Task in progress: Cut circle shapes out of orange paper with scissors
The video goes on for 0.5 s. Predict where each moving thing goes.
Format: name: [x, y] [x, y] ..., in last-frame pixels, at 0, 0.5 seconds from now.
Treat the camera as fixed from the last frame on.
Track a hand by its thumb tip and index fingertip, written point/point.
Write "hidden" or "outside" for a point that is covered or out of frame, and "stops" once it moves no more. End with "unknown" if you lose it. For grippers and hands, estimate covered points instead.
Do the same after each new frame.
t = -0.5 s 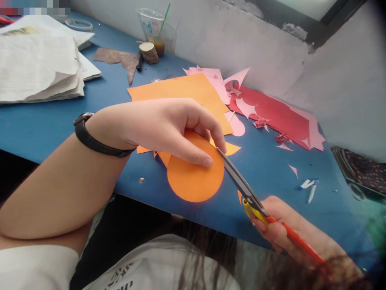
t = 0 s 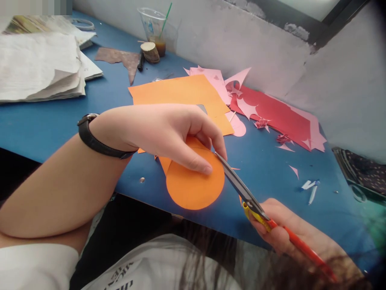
orange paper circle cutout: [194, 174] [196, 165]
left hand: [210, 166]/[220, 163] [215, 159]/[215, 152]

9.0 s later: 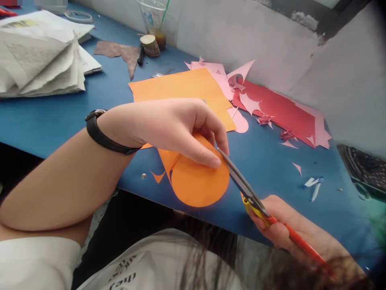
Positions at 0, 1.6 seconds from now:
orange paper circle cutout: [198, 172] [226, 134]
left hand: [220, 161]/[224, 158] [239, 124]/[224, 133]

